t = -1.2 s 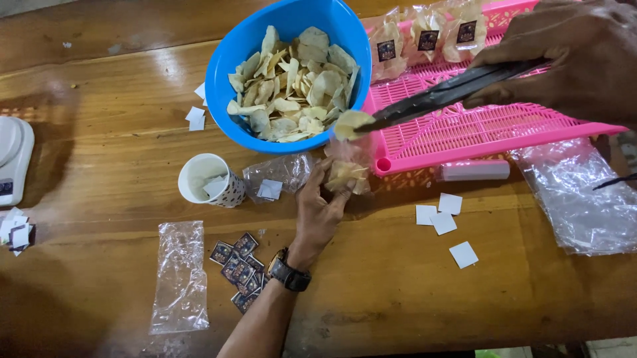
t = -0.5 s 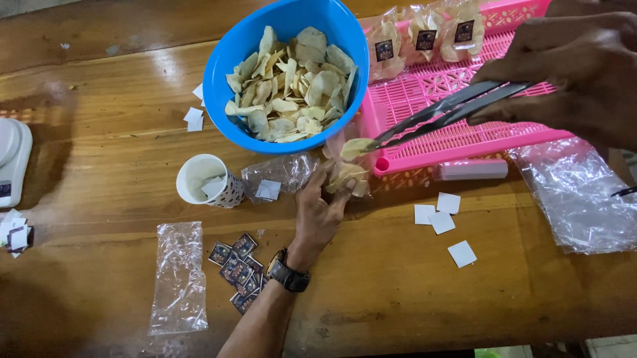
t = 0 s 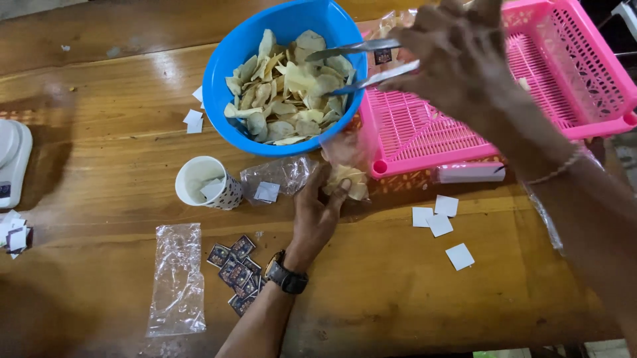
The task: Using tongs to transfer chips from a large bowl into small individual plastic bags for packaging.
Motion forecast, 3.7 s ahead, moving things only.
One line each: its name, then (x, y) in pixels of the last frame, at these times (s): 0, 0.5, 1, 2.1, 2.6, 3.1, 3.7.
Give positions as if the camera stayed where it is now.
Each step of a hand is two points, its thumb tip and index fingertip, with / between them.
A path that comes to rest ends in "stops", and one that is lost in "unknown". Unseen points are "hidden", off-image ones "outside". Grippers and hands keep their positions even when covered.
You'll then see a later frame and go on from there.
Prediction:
metal tongs: (376, 62) (349, 106) (326, 169) (347, 190) (339, 177) (349, 155) (362, 137)
small clear plastic bag partly filled with chips: (346, 170) (351, 170) (363, 187) (342, 158) (344, 150) (360, 185) (361, 178)
left hand: (349, 183)/(344, 171) (354, 184)/(348, 169) (355, 187)/(354, 176) (356, 189)/(352, 178) (366, 194)/(352, 160) (361, 192)/(351, 204) (353, 175)/(349, 176)
right hand: (379, 82)/(405, 36) (391, 129)/(391, 110) (371, 152)/(368, 153) (384, 205)/(368, 185) (383, 187)/(373, 186) (394, 180)/(396, 179) (399, 172)/(408, 179)

